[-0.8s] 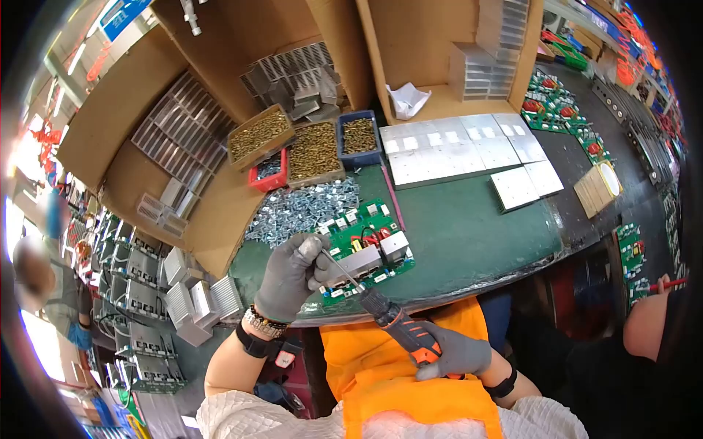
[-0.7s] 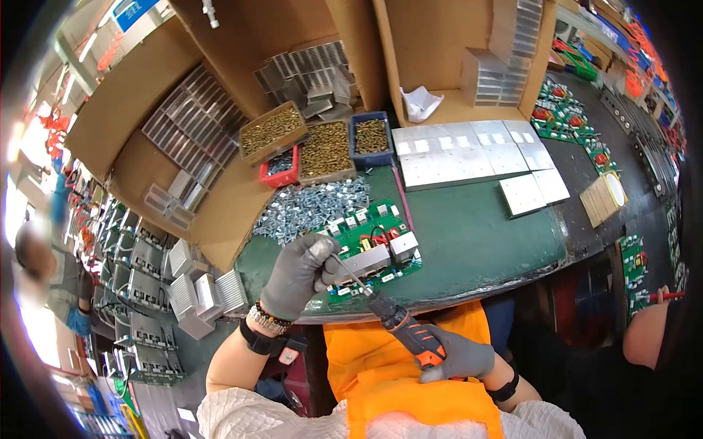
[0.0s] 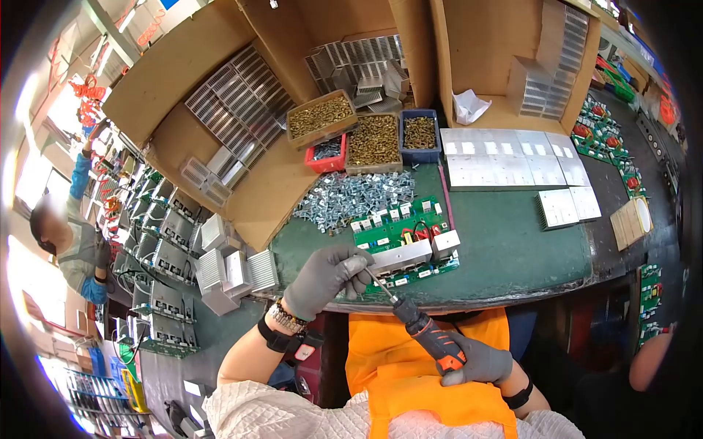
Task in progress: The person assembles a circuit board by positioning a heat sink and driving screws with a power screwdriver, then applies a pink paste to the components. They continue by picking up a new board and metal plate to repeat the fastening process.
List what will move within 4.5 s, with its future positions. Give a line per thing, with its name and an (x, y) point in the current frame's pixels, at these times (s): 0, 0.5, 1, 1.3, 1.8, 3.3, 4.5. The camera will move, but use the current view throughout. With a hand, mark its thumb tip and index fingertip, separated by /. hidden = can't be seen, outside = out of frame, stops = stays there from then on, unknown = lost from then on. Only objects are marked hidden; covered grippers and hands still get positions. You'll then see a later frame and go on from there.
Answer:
black and orange power screwdriver: (427, 334) (454, 321) (451, 323) (447, 325) (442, 328) (482, 342) (470, 340)
left hand: (362, 259)/(371, 266) (308, 207)/(307, 199) (315, 222)/(315, 218) (316, 224)/(316, 221) (322, 223)/(319, 217) (438, 275)/(445, 232) (439, 257)/(445, 227)
right hand: (441, 383)/(433, 345) (455, 378)/(452, 338) (453, 377)/(450, 340) (450, 378)/(448, 340) (446, 382)/(444, 341) (478, 389)/(478, 356) (467, 386)/(462, 362)

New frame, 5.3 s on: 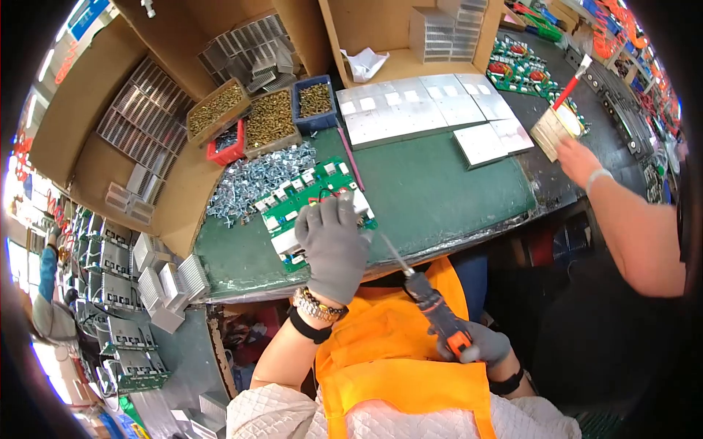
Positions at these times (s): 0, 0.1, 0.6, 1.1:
black and orange power screwdriver: (436, 311) (451, 304) (457, 279) (470, 264)
green circuit board with heat sinks: (314, 211) (323, 208) (351, 272) (317, 200)
left hand: (364, 231)/(349, 197) (379, 242)/(362, 211) (289, 271)/(279, 254) (270, 184)/(272, 176)
right hand: (462, 357)/(433, 331) (476, 355)/(440, 325) (480, 323)/(446, 296) (489, 310)/(456, 280)

